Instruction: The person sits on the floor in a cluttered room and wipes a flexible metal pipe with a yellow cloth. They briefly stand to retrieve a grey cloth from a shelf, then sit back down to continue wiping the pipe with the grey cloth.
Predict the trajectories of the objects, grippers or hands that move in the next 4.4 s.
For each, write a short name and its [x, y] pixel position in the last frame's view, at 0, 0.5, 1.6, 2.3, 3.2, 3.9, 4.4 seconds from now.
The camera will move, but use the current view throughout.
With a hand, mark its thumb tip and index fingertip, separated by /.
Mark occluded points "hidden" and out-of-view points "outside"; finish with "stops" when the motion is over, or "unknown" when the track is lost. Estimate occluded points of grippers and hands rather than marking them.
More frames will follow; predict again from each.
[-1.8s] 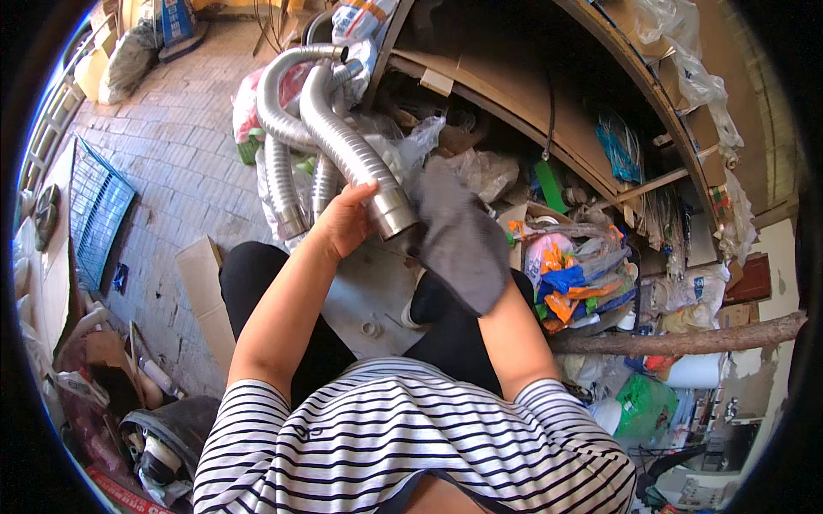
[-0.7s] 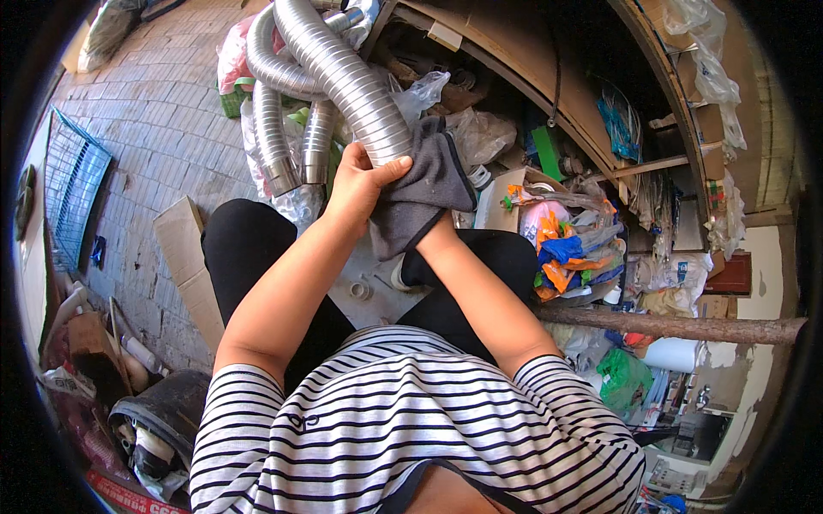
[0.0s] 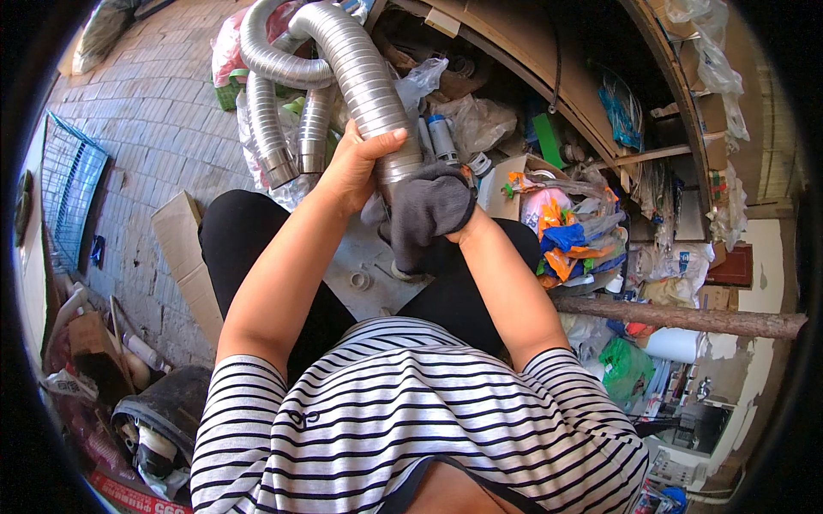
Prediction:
corrugated silver metal pipe: [361, 75] [378, 60] [449, 43] [424, 50] [439, 60] [434, 65] [426, 65]
grey cloth with yellow underside: [428, 209] [425, 213] [481, 162] [457, 169] [485, 169] [475, 176] [446, 195]
left hand: [403, 132]/[395, 113] [418, 136]/[402, 110] [443, 200]/[430, 127] [422, 185]/[395, 115] [422, 192]/[400, 110] [428, 198]/[396, 117] [416, 197]/[394, 113]
right hand: [395, 203]/[384, 186] [410, 180]/[396, 161] [426, 136]/[430, 104] [413, 155]/[417, 140] [441, 147]/[442, 127] [422, 171]/[434, 154] [402, 156]/[402, 134]

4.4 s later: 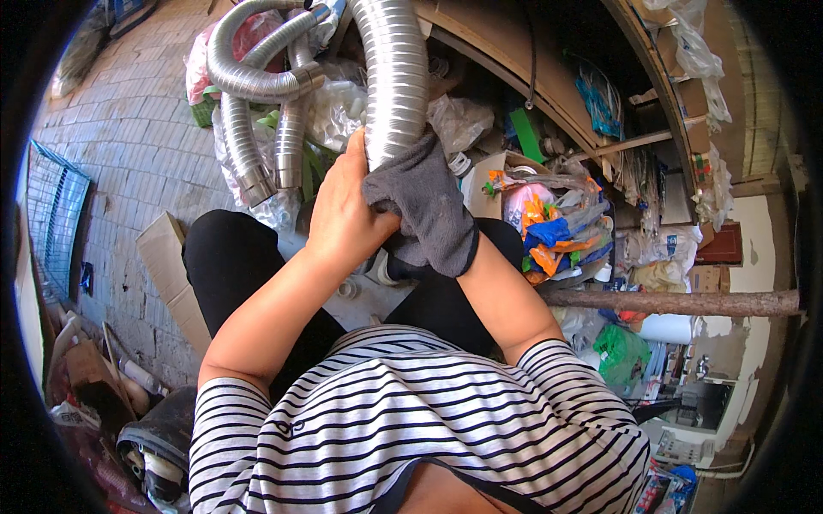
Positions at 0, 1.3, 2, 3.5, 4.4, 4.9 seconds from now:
corrugated silver metal pipe: [396, 71] [418, 63] [422, 67] [435, 142] [447, 135] [467, 28]
grey cloth with yellow underside: [424, 203] [460, 165] [443, 178] [459, 198] [480, 169] [464, 155]
left hand: [394, 207]/[365, 124] [414, 228]/[393, 142] [403, 227]/[392, 151] [395, 260]/[422, 212] [348, 231]/[437, 206] [388, 218]/[383, 154]
right hand: [377, 167]/[375, 144] [408, 145]/[413, 120] [399, 174]/[399, 156] [393, 189]/[400, 134] [462, 132]/[427, 81] [419, 112]/[425, 81]

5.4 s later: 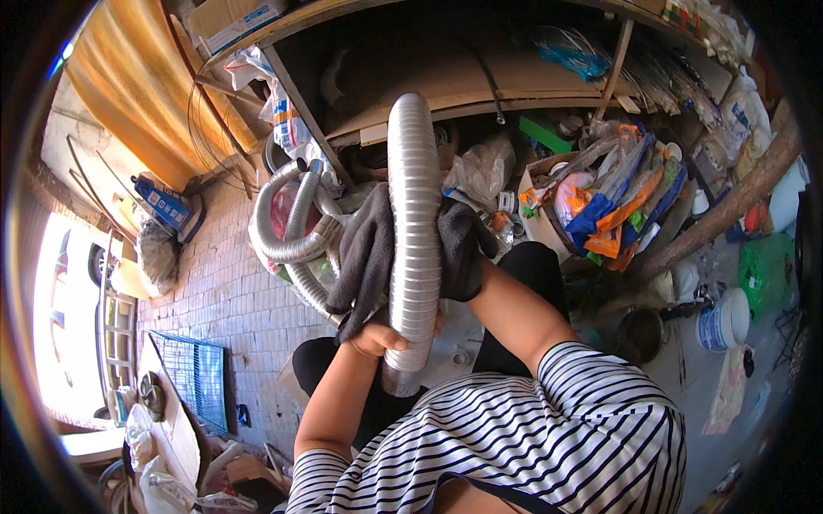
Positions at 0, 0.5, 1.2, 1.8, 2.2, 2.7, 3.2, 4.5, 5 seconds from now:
corrugated silver metal pipe: [415, 206] [388, 170] [416, 186] [461, 197] [461, 194] [456, 197] [441, 217] [344, 245] [316, 264]
grey cloth with yellow underside: [453, 247] [464, 241] [478, 248] [514, 234] [506, 246] [504, 261] [488, 275] [413, 290] [431, 312]
left hand: [402, 352]/[438, 297] [427, 322]/[413, 277] [413, 329]/[405, 279] [415, 346]/[415, 297] [458, 294]/[427, 239] [457, 292]/[436, 244] [463, 300]/[426, 243] [309, 229]/[325, 225] [244, 242]/[268, 228]
right hand: [406, 229]/[384, 212] [432, 198]/[410, 181] [445, 234]/[430, 215] [468, 205]/[457, 181] [462, 211]/[457, 183] [454, 250]/[447, 209] [452, 252]/[446, 225] [386, 289]/[373, 293] [383, 313]/[374, 327]

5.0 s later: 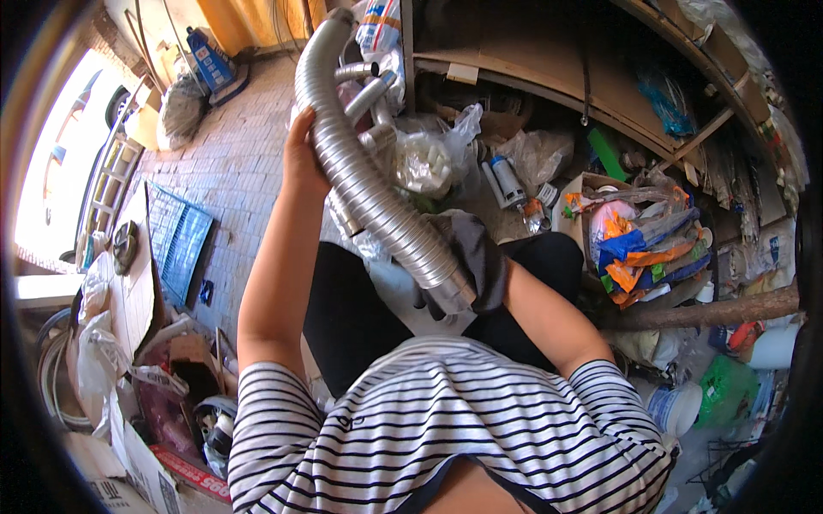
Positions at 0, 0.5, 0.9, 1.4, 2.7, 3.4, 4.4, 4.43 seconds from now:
corrugated silver metal pipe: [350, 167] [318, 140] [313, 107] [326, 107] [334, 97] stops
grey cloth with yellow underside: [469, 257] [420, 195] [510, 115] [503, 121] [519, 135] [472, 174] [549, 224] [549, 219]
second corrugated silver metal pipe: [439, 4] [439, 4] [439, 4] [439, 4] [442, 6] [433, 102] [526, 134] [520, 133]
left hand: [304, 109]/[334, 107] [324, 120]/[320, 116] [320, 91]/[323, 97] [328, 106]/[323, 108] [434, 36]/[425, 39] [434, 186]/[426, 185] [448, 177]/[458, 190] [451, 173]/[453, 183]
right hand: [422, 238]/[405, 249] [402, 183]/[390, 190] [503, 92]/[489, 93] [484, 105]/[478, 105] [536, 121]/[515, 104] [462, 139]/[443, 134] [550, 157]/[514, 161] [548, 157]/[512, 162]

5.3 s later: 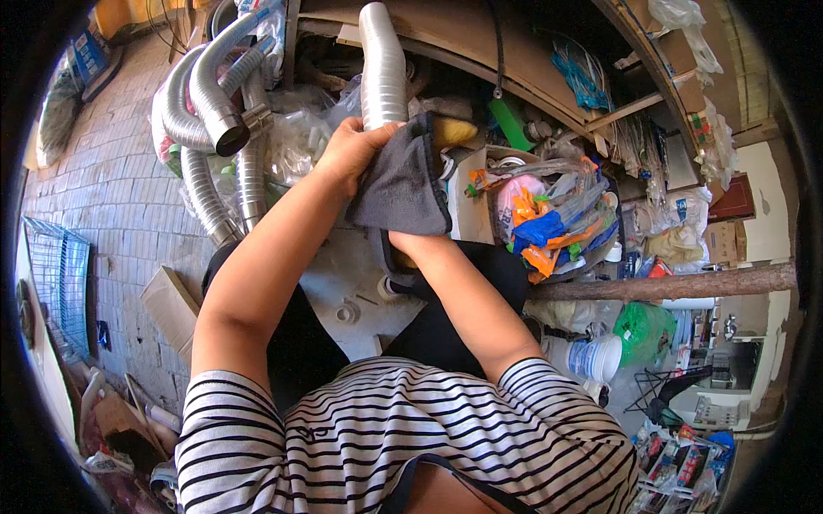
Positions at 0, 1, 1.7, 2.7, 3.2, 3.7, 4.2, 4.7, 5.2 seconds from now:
grey cloth with yellow underside: [404, 184] [368, 244] [403, 220] [381, 247] [422, 203] [418, 204] [386, 262] [423, 214] [425, 225]
second corrugated silver metal pipe: [385, 84] [366, 127] [360, 114] [391, 104] [392, 100] [382, 94] [400, 109] [383, 104] [397, 105]
left hand: [403, 125]/[383, 125] [369, 89]/[373, 99] [371, 89]/[369, 95] [405, 134]/[420, 125] [416, 139]/[409, 127] [410, 134]/[400, 124] [413, 122]/[420, 120] [401, 124]/[401, 116] [409, 131]/[416, 123]
right hand: [374, 164]/[395, 137] [390, 208]/[378, 200] [398, 202]/[395, 189] [411, 205]/[410, 189] [407, 186]/[408, 176] [391, 193]/[408, 181] [400, 200]/[399, 192] [389, 203]/[410, 170] [402, 204]/[406, 189]

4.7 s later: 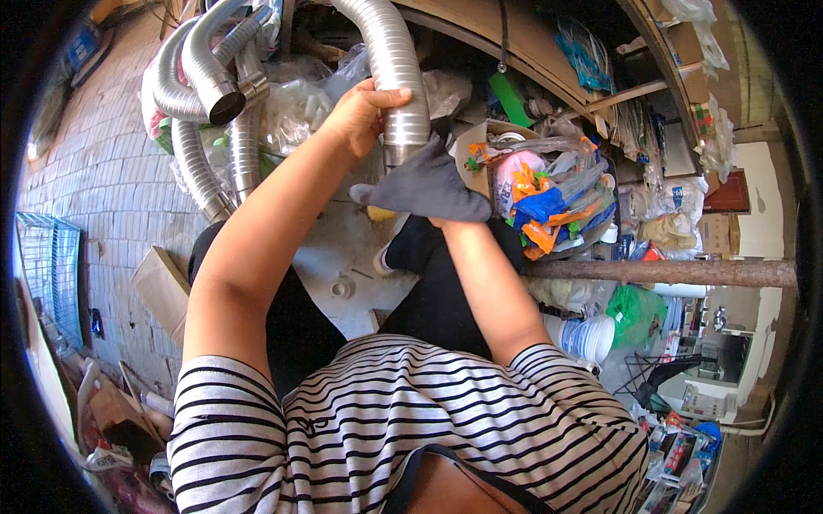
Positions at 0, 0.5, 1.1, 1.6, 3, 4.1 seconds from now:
grey cloth with yellow underside: [427, 186] [430, 198] [414, 193] [420, 171] [386, 226] [425, 198]
second corrugated silver metal pipe: [395, 67] [407, 69] [417, 76] [407, 72] [418, 78] [408, 85]
left hand: [408, 92]/[407, 85] [417, 99]/[423, 92] [420, 112]/[436, 102] [419, 125]/[420, 107] [418, 129]/[438, 114] [420, 121]/[423, 111]
right hand: [392, 174]/[414, 141] [407, 175]/[411, 160] [415, 167]/[417, 148] [390, 144]/[398, 127] [397, 155]/[391, 147] [403, 157]/[397, 149]

